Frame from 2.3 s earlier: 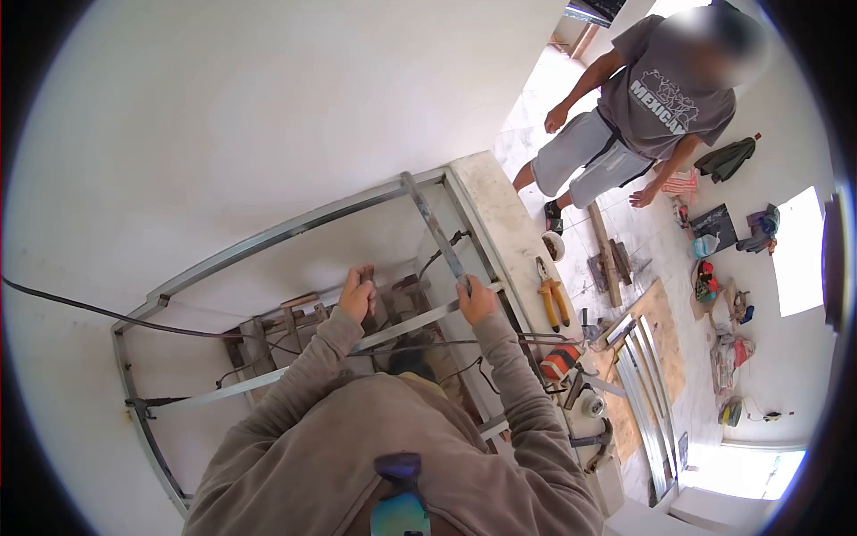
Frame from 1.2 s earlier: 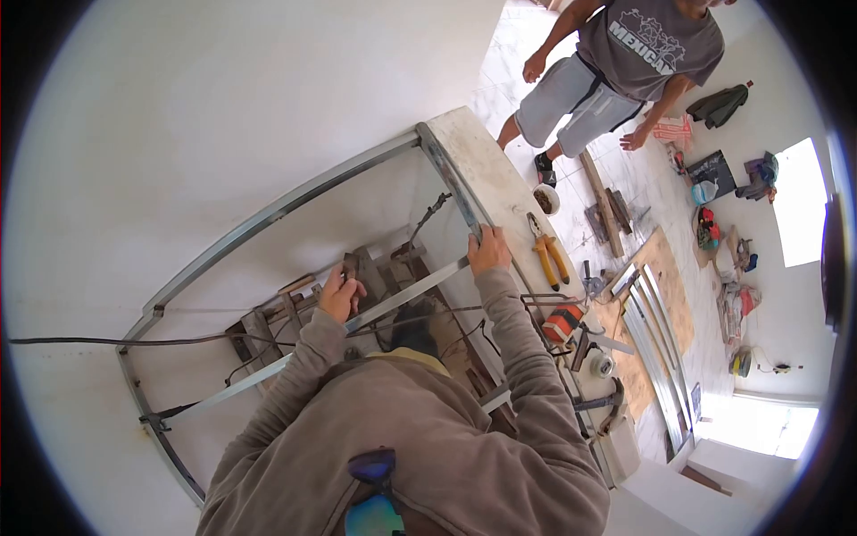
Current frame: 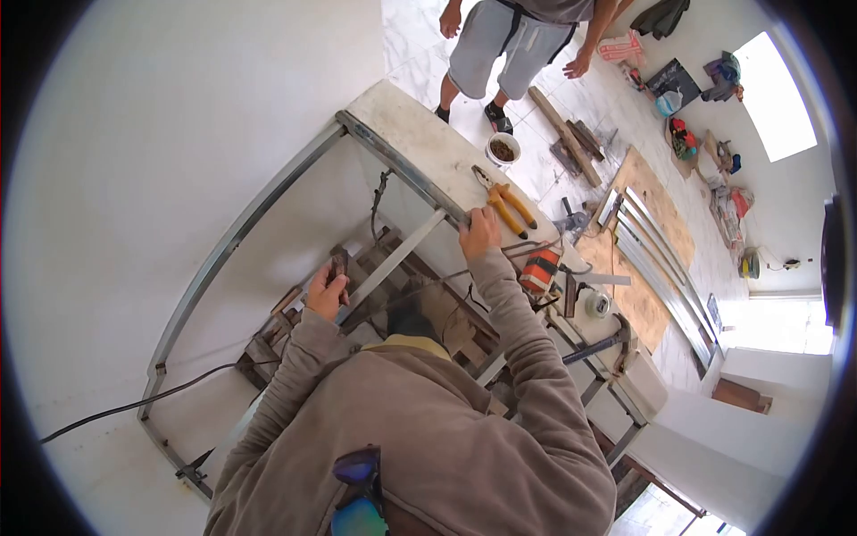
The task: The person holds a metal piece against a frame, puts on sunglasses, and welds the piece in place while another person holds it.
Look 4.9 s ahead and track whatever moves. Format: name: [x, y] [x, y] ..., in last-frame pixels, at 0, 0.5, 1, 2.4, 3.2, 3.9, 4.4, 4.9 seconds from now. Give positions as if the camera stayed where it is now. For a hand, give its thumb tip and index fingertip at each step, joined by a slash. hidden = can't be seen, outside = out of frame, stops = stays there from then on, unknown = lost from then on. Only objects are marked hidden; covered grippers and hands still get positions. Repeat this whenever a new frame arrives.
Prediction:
small dark metal piece: [339, 264] [342, 270] [347, 273] [377, 248] [388, 254] [360, 265] [358, 266] [372, 262]
black-handled claw hammer: [601, 346] [601, 346] [601, 346] [616, 345] [669, 198] [647, 171] [626, 147] [617, 106]
round tape measure: [599, 306] [599, 306] [591, 300] [659, 391] stops
left hand: [343, 275]/[342, 268] [344, 283]/[346, 275] [349, 282]/[348, 272] [375, 259]/[376, 250] [386, 273]/[388, 256] [360, 283]/[360, 265] [359, 281]/[358, 266] [375, 279]/[371, 260]
right hand: [461, 224]/[469, 214] [551, 252]/[559, 237] [581, 309]/[605, 290] [578, 355]/[581, 359] [667, 198]/[665, 204] [636, 171]/[636, 174] [626, 178]/[615, 176] [506, 213]/[514, 190]

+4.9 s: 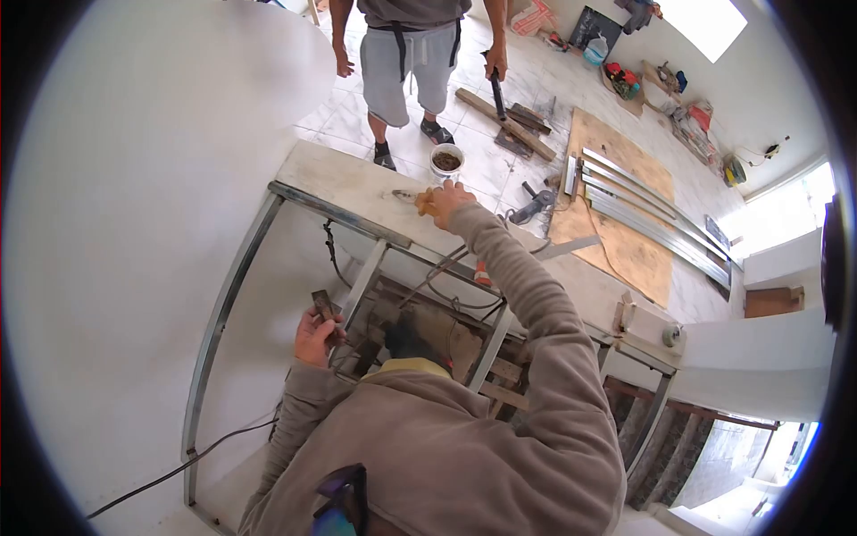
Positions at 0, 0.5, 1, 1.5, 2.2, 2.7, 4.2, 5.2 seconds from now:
small dark metal piece: [324, 307] [348, 299] [373, 291] [348, 299] [320, 317] [321, 315] hidden hidden
yellow-handled pliers: [422, 201] [368, 304] [359, 330] [341, 336] [324, 354] [324, 352] [331, 382] [295, 393]
orange power outlet box: [482, 273] [482, 273] [482, 273] [482, 273] [488, 260] [516, 234] [547, 257] [550, 256]
metal try square: [562, 248] [562, 248] [535, 272] [596, 290] [596, 297] stops
left hand: [330, 321]/[324, 305] [343, 297]/[358, 287] [352, 303]/[378, 300] [333, 312]/[355, 307] [309, 333]/[329, 324] [309, 331]/[329, 322] [342, 369]/[351, 364] [286, 371]/[301, 362]
right hand: [433, 221]/[436, 197] [373, 334]/[385, 304] [536, 287]/[546, 279] [585, 293]/[600, 291] [483, 281]/[484, 227] [505, 254]/[536, 206] [535, 249]/[562, 241] [387, 243]/[398, 233]

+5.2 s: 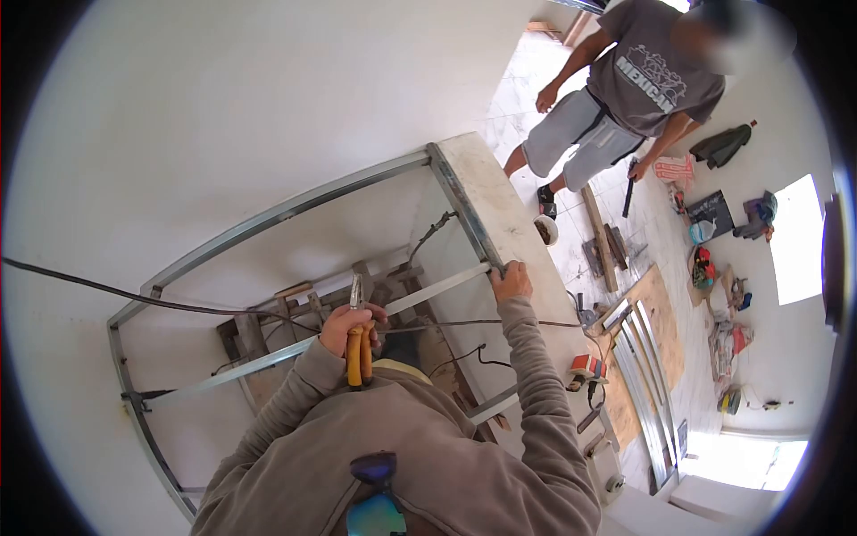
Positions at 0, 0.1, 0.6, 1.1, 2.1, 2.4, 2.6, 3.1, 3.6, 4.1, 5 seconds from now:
small dark metal piece: hidden hidden hidden [483, 313] [556, 319] [558, 279] [541, 258] [518, 267] stops
yellow-handled pliers: [359, 338] [351, 340] [366, 334] [435, 344] [540, 253] [530, 234] stops
left hand: [367, 314]/[382, 315] [358, 315]/[373, 317] [375, 308]/[392, 310] [451, 320]/[459, 332] [537, 247]/[556, 246] [567, 267]/[579, 261] [549, 260]/[562, 256] [523, 263]/[529, 259] [524, 270]/[531, 267] [475, 231]/[482, 227] [474, 233]/[481, 227]
right hand: [494, 270]/[506, 269] [493, 270]/[506, 269] [499, 275]/[513, 271] [487, 314]/[476, 312] [560, 319]/[556, 319] [543, 280]/[546, 275] [535, 274]/[530, 262] [527, 282]/[524, 271] [511, 280]/[516, 275] stops

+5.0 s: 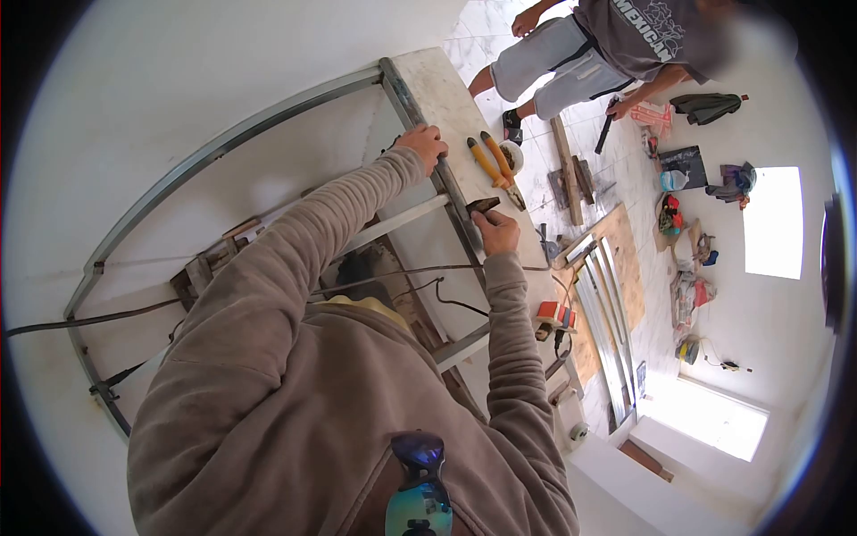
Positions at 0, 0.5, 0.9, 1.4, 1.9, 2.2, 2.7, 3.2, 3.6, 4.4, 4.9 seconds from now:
small dark metal piece: [483, 205] [483, 206] [506, 212] [471, 225] [351, 207] [344, 277] [377, 352] [267, 341] hidden hidden [213, 267]
welding electrode holder: [108, 383] [108, 383] [108, 383] [108, 383] [108, 383] [111, 387] [110, 378] [131, 278] [186, 253] [272, 247] [352, 331]
left hand: [432, 161]/[441, 154] [432, 160]/[439, 138] [426, 146]/[421, 144] [326, 351]/[342, 340] [122, 383]/[122, 389] [118, 392]/[117, 397] [115, 385]/[115, 390] [135, 293]/[133, 292] [182, 273]/[192, 273] [264, 247]/[267, 256] [212, 280]/[217, 285]
right hand: [474, 214]/[482, 216] [475, 215]/[482, 216] [497, 218]/[501, 222] [472, 224]/[473, 217] [348, 219]/[355, 214] [337, 287]/[353, 274] [366, 357]/[368, 360] [264, 355]/[266, 343] [189, 288]/[193, 275] [272, 259]/[273, 256] [333, 331]/[350, 337]

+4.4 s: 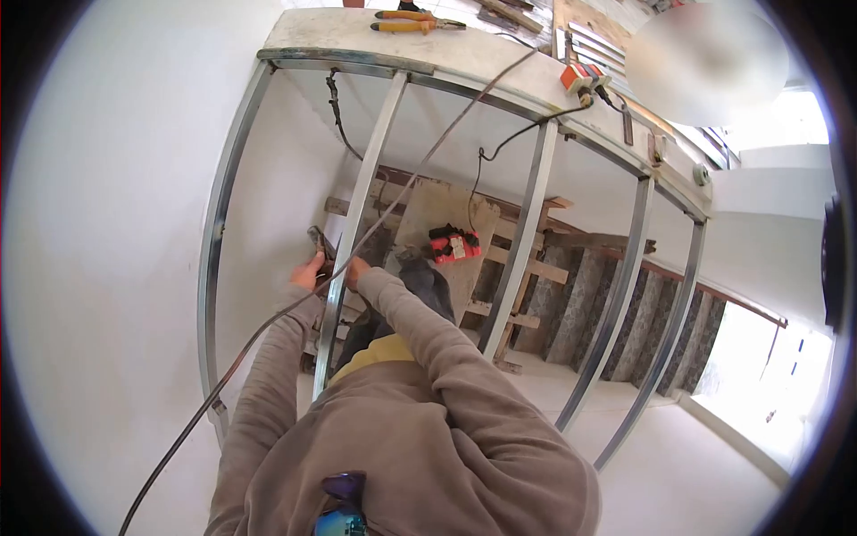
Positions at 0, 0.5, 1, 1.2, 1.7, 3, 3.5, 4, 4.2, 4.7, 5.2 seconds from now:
small dark metal piece: hidden [283, 296] [364, 296] [362, 293] [414, 243] [530, 66] stops
welding electrode holder: [325, 249] [446, 248] [497, 216] [522, 227] [541, 210] [517, 233] [522, 234] [513, 222] [513, 225] [523, 222] [525, 210]
thin welding rod: hidden hidden hidden hidden hidden hidden hidden [647, 146] [637, 136] [504, 4] [429, 53]
left hand: [315, 251]/[326, 257] [290, 309]/[299, 310] [363, 312]/[365, 316] [363, 308]/[365, 313] [408, 265]/[410, 257] [657, 156]/[651, 152] [661, 161]/[661, 157] [631, 136]/[630, 132] [614, 121]/[615, 117] outside [419, 284]/[430, 254]
right hand: [333, 257]/[334, 257] [431, 262]/[450, 255] [486, 240]/[483, 236] [517, 245]/[512, 247] [535, 228]/[527, 228] [506, 249]/[533, 221] [514, 249]/[538, 222] [500, 250]/[530, 222] [496, 250]/[526, 223] [502, 246]/[526, 222] [497, 238]/[509, 222]

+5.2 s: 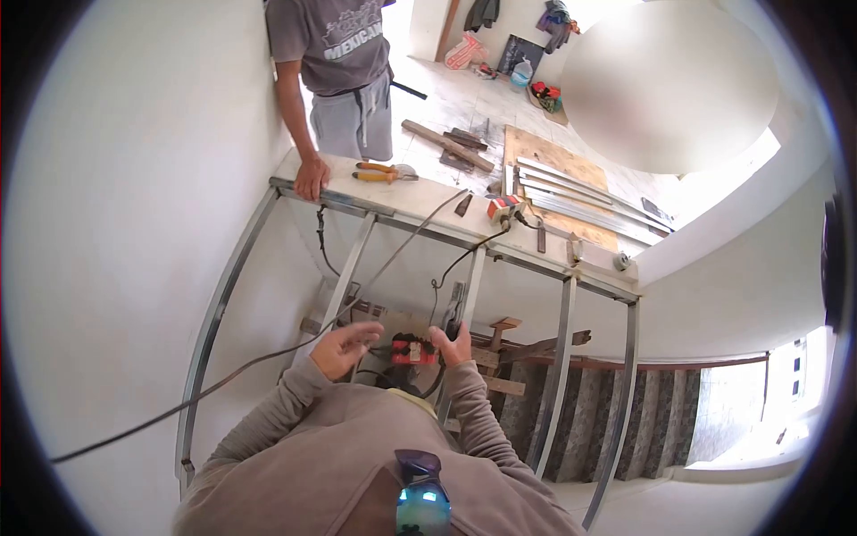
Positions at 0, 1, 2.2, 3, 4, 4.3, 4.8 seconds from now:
small dark metal piece: [463, 205] [463, 205] [463, 205] [463, 205] [468, 201] [429, 184] [385, 202]
welding electrode holder: [454, 311] [400, 328] [363, 359] [395, 329] [495, 357] [490, 357] [488, 353]
thin welding rod: [377, 205] [284, 288] [287, 299] [322, 276] [490, 286] [479, 284] [483, 283]
left hand: [370, 346]/[378, 326] [298, 288]/[301, 281] [277, 294]/[286, 277] [319, 272]/[322, 269] [467, 209]/[463, 195] [430, 185]/[429, 182] [386, 196]/[383, 190]
right hand: [432, 331]/[444, 321] [391, 378]/[387, 333] [362, 394]/[373, 345] [376, 382]/[399, 334] [478, 354]/[472, 363] [472, 354]/[467, 361] [472, 349]/[465, 359]

